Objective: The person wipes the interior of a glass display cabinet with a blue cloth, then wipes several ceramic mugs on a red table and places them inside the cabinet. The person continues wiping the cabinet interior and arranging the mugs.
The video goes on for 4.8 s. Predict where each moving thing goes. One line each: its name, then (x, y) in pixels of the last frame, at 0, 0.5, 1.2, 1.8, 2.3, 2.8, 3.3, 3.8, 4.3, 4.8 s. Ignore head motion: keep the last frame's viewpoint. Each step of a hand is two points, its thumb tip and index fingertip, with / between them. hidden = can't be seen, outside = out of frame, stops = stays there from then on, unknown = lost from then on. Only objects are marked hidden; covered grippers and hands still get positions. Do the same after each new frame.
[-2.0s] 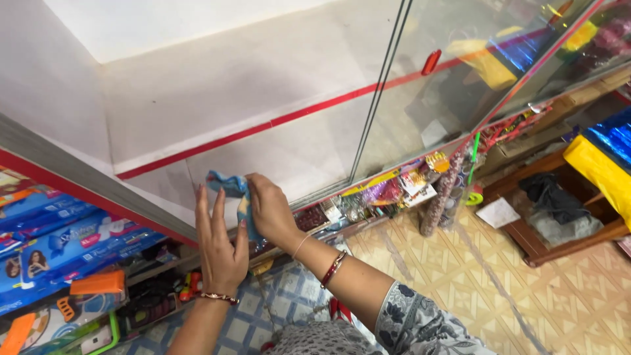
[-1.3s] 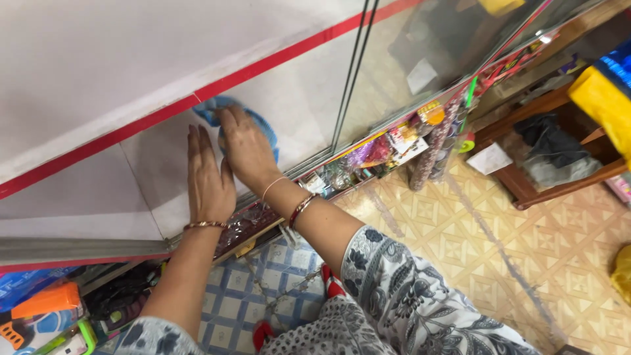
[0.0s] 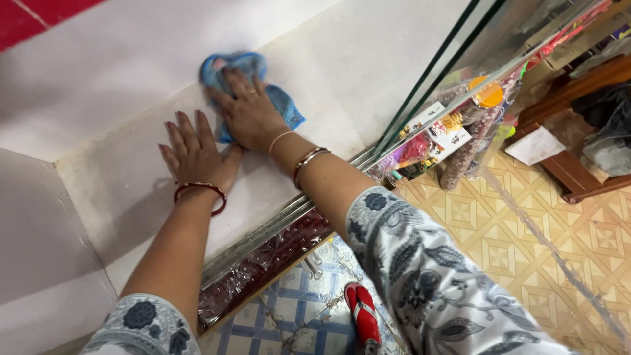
blue cloth: (246, 94) (303, 60) (338, 46) (374, 72) (258, 97) (305, 74) (297, 87) (176, 130) (333, 96) (282, 117)
left hand: (241, 145)/(198, 110) (242, 139)/(197, 113) (241, 136)/(197, 109) (241, 140)/(196, 111) (221, 141)/(197, 110) (219, 140)/(195, 112) (191, 133)/(178, 122) (158, 142)/(128, 127) (156, 172)/(124, 154) (150, 174)/(118, 154)
right hand: (225, 111)/(217, 83) (271, 58)/(288, 29) (310, 46)/(335, 26) (356, 63)/(390, 48) (243, 106)/(237, 74) (280, 74)/(295, 48) (270, 89)/(274, 58) (165, 166)/(148, 136) (307, 97)/(328, 73) (270, 132)/(265, 103)

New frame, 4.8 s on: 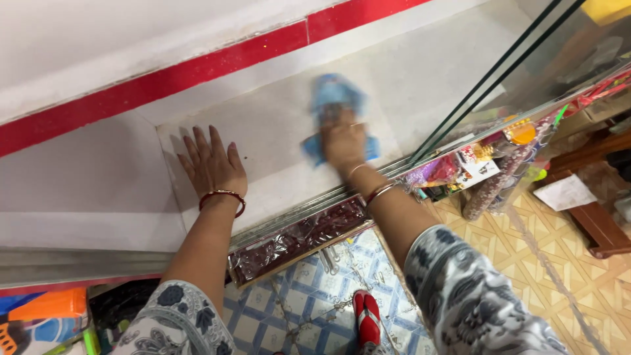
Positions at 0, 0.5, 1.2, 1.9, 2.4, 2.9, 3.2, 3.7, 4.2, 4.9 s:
blue cloth: (338, 118) (260, 177) (290, 149) (251, 137) (210, 151) (278, 128) (235, 175) (263, 168) (316, 113) (266, 117)
left hand: (231, 146)/(210, 127) (231, 148)/(208, 131) (232, 157)/(207, 137) (210, 141)/(182, 132) (190, 138)/(163, 125) (217, 171)/(192, 153) (211, 179)/(195, 157) (224, 171)/(194, 156) (223, 166)/(198, 148) (225, 151)/(206, 131)
right hand: (325, 130)/(326, 105) (252, 199)/(248, 187) (274, 163)/(273, 133) (228, 135)/(232, 129) (193, 180)/(181, 161) (259, 139)/(262, 107) (228, 200)/(216, 169) (255, 186)/(247, 154) (293, 129)/(304, 101) (250, 132)/(249, 107)

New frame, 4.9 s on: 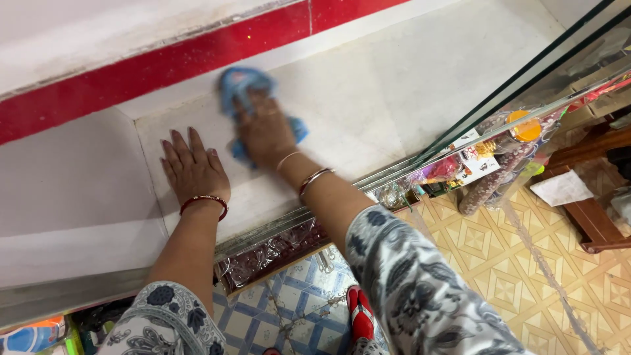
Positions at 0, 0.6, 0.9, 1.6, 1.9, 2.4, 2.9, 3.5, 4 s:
blue cloth: (256, 113) (314, 85) (247, 113) (231, 117) (160, 146) (294, 105) (346, 80) (391, 104) (344, 149)
left hand: (211, 151)/(190, 128) (211, 151)/(190, 127) (209, 148)/(190, 125) (184, 123)/(165, 118) (193, 115)/(168, 100) (214, 159)/(183, 139) (279, 132)/(263, 101) (267, 152)/(247, 123) (248, 171)/(223, 146)
right hand: (239, 130)/(238, 102) (290, 95)/(299, 77) (240, 143)/(231, 109) (199, 133)/(201, 100) (176, 184)/(159, 153) (275, 120)/(279, 103) (323, 76)/(333, 49) (368, 98)/(397, 78) (314, 150)/(345, 123)

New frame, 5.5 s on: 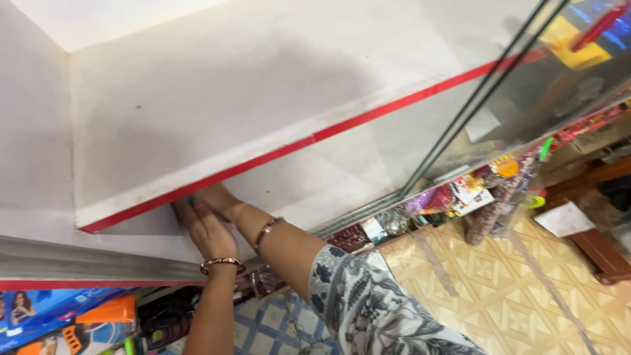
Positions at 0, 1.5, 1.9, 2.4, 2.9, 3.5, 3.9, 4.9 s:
blue cloth: (187, 200) (195, 214) (165, 217) (161, 229) (167, 220) (170, 219) (266, 206) (345, 163)
left hand: (197, 200)/(176, 188) (229, 227)/(208, 214) (224, 246)/(201, 217) (235, 237)/(212, 209) (253, 231)/(231, 202) (272, 232)/(247, 216) (254, 236)/(232, 211) (276, 213)/(248, 195)
right hand: (183, 180)/(183, 169) (193, 216)/(193, 194) (187, 267)/(174, 239) (185, 265)/(172, 243) (173, 200)/(167, 192) (160, 196)/(156, 188) (251, 208)/(246, 188) (327, 147)/(334, 131)

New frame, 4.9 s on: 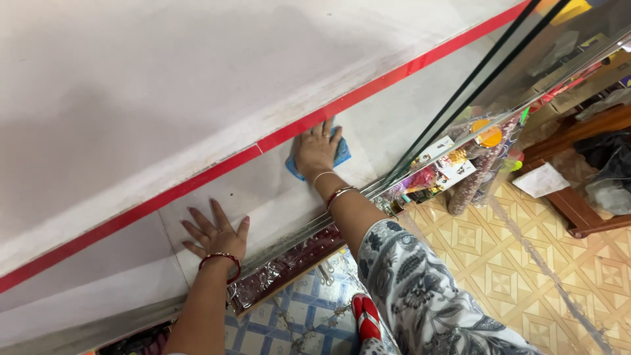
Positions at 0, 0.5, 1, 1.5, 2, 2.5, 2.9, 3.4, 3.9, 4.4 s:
blue cloth: (320, 153) (256, 179) (231, 188) (290, 155) (340, 135) (332, 174) (237, 226) (303, 247) (455, 288) outside
left hand: (247, 219)/(211, 200) (247, 220)/(209, 203) (248, 226)/(216, 211) (247, 218)/(209, 202) (245, 218)/(209, 201) (248, 218)/(218, 207) (249, 225)/(226, 218) (313, 271)/(289, 235) (423, 275)/(414, 234) outside
right hand: (297, 136)/(304, 116) (232, 187)/(225, 172) (192, 205)/(184, 192) (255, 156)/(254, 139) (316, 137)/(334, 112) (306, 180)/(328, 153) (238, 257)/(241, 255) (341, 284)/(310, 250) (518, 331)/(521, 246) outside

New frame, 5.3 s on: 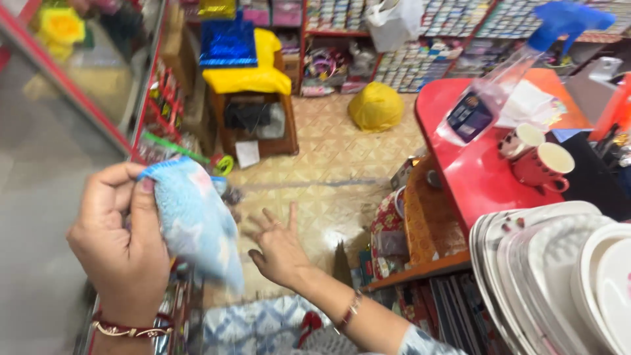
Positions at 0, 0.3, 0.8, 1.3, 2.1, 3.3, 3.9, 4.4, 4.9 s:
blue cloth: (194, 217) (262, 164) (328, 85) (388, 91) (490, 296) outside hidden hidden hidden
left hand: (144, 181)/(146, 176) (244, 121)/(245, 118) (328, 40)/(329, 41) (395, 58)/(393, 58) (475, 264)/(516, 271) outside unknown
right hand: (251, 255)/(239, 227) (270, 194)/(290, 153) (316, 121)/(344, 89) (354, 148)/(396, 107) (502, 309)/(507, 275) outside unknown

